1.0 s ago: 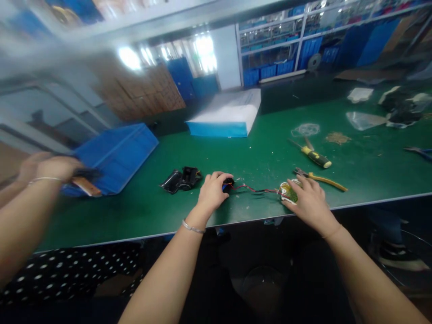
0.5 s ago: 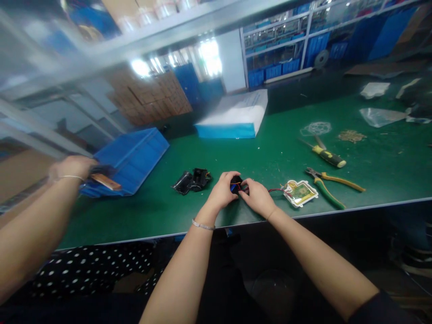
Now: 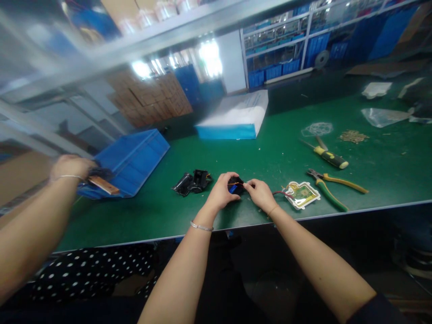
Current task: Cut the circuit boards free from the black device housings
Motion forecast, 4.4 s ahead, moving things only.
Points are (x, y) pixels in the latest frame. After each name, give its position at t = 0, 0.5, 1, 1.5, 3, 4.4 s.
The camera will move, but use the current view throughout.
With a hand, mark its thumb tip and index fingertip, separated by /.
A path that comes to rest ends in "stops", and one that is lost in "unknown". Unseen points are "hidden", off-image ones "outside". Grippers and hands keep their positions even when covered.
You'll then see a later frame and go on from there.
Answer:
black device housing: (236, 186) (237, 186) (238, 187) (239, 188) (246, 189) (246, 186)
left hand: (239, 198)/(238, 177) (239, 197)/(240, 177) (238, 197)/(242, 179) (241, 198)/(244, 181) (250, 201)/(249, 181) (249, 191)/(250, 177)
right hand: (245, 184)/(245, 188) (245, 189)/(246, 191) (240, 190)/(245, 195) (243, 194)/(247, 200) (254, 183)/(252, 188) (248, 196)/(257, 207)

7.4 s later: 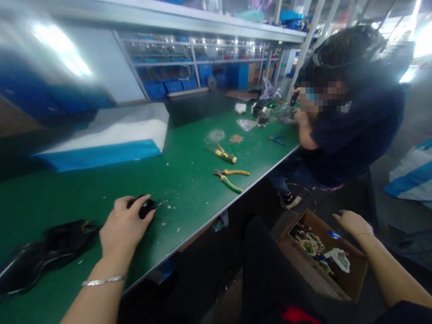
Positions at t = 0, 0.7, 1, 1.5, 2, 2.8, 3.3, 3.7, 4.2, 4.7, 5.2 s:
black device housing: (143, 207) (141, 207) (142, 208) (148, 213) (156, 218) (159, 219) (160, 219) (159, 220) (158, 219) (161, 218) (162, 218)
yellow and black screwdriver: (224, 155) (218, 153) (222, 156) (227, 153) (208, 243) (207, 246) (206, 247) (207, 246) (206, 250) (202, 246) (207, 243)
left hand: (154, 209)/(148, 197) (147, 209)/(146, 196) (147, 209)/(144, 194) (151, 203)/(152, 197) (150, 201)/(150, 206) (153, 200)/(153, 213) (153, 200)/(152, 215) (152, 202)/(152, 216) (152, 205)/(153, 215) (154, 206)/(156, 214) (156, 204)/(158, 211)

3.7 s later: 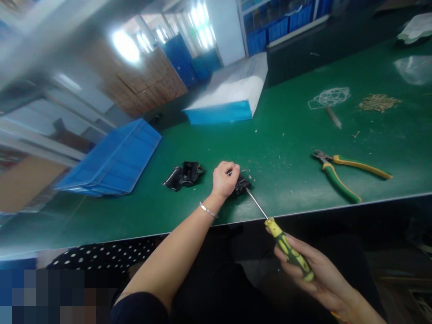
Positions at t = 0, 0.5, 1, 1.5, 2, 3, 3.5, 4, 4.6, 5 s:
black device housing: (240, 185) (240, 184) (242, 184) (243, 184) (242, 185) (241, 186) (241, 187) (238, 185) (229, 190) (234, 194)
yellow and black screwdriver: (280, 238) (277, 239) (274, 233) (283, 239) (276, 234) (283, 229) (281, 224) (316, 239) (302, 252) (292, 248)
left hand: (238, 166)/(236, 178) (237, 169)/(237, 178) (239, 170)/(239, 178) (240, 169)/(241, 176) (239, 169)/(239, 176) (240, 170)/(240, 177) (240, 169)/(239, 177) (245, 183)/(233, 155) (231, 183)/(235, 163) (235, 167)/(237, 182)
right hand: (287, 238)/(277, 240) (280, 237)/(272, 227) (275, 243)/(272, 223) (289, 240)/(279, 226) (278, 249)/(275, 223) (289, 241)/(288, 221) (289, 238)/(286, 219) (315, 253)/(320, 232) (309, 267)/(301, 241) (297, 266)/(289, 243)

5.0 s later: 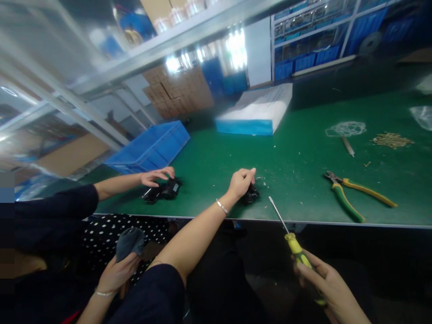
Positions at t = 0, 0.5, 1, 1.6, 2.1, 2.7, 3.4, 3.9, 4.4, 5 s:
yellow and black screwdriver: (296, 248) (275, 247) (273, 241) (272, 240) (271, 239) (272, 244) (264, 240) (271, 235) (267, 238) (275, 240)
left hand: (255, 171)/(253, 184) (252, 177)/(249, 183) stops
right hand: (299, 261)/(293, 246) (279, 253)/(273, 241) (276, 253)/(277, 237) (274, 253)/(275, 237) (276, 250)/(275, 237) (278, 251)/(271, 244) (263, 247)/(265, 232) (277, 247)/(274, 227) (274, 254)/(270, 234) (287, 240)/(271, 246)

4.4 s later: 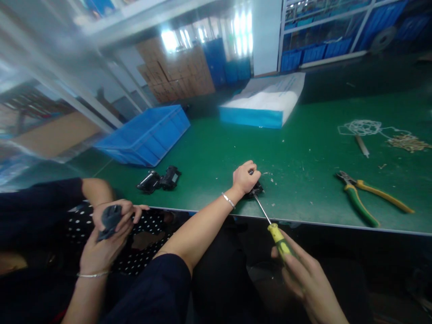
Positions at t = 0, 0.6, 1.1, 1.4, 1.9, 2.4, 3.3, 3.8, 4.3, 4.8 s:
black device housing: (254, 187) (255, 185) (253, 186) (253, 185) (255, 184) (252, 181) (242, 179) (239, 174) (235, 173) (231, 170)
yellow and black screwdriver: (278, 238) (285, 240) (289, 231) (283, 228) (291, 226) (321, 193) (303, 175) stops
left hand: (257, 171)/(254, 177) (256, 170)/(254, 175) (256, 170)/(254, 176) (255, 169)/(253, 175) (255, 168)/(252, 174) (258, 169)/(250, 172) (245, 177)/(237, 177) (241, 171)/(233, 175) (233, 164)/(232, 172) (230, 164)/(231, 167)
right hand: (285, 254)/(279, 233) (297, 240)/(278, 245) (297, 248)/(301, 231) (301, 241)/(297, 230) (301, 239)/(306, 222) (324, 207)/(332, 194) (262, 188)/(257, 174) (263, 189)/(256, 174) (259, 191)/(256, 174) (243, 198)/(242, 184)

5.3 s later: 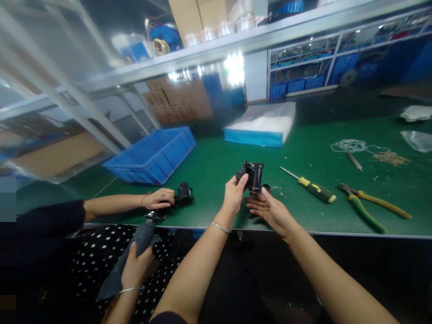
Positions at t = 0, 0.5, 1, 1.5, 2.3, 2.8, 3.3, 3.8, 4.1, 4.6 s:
black device housing: (251, 176) (251, 177) (250, 177) (245, 176) (248, 173) (239, 177) (229, 174) (221, 184) (216, 188) (220, 180)
small round black cap: (267, 187) (267, 187) (267, 187) (267, 187) (267, 187) (267, 187) (265, 182) (271, 195) (169, 129) hidden
left hand: (247, 175)/(248, 175) (248, 177)/(249, 175) (247, 178)/(246, 178) (244, 177)/(243, 178) (244, 176)/(244, 177) (239, 177)/(238, 178) (230, 176)/(228, 178) (209, 189)/(212, 188) (123, 257)/(133, 247) (218, 182)/(220, 179)
right hand: (261, 191)/(251, 194) (256, 191)/(257, 190) (264, 182)/(262, 185) (255, 188)/(263, 189) (253, 190)/(259, 186) (244, 205)/(247, 194) (261, 186)/(260, 179) (279, 188)/(274, 189) (195, 113)/(188, 125) (253, 176)/(251, 173)

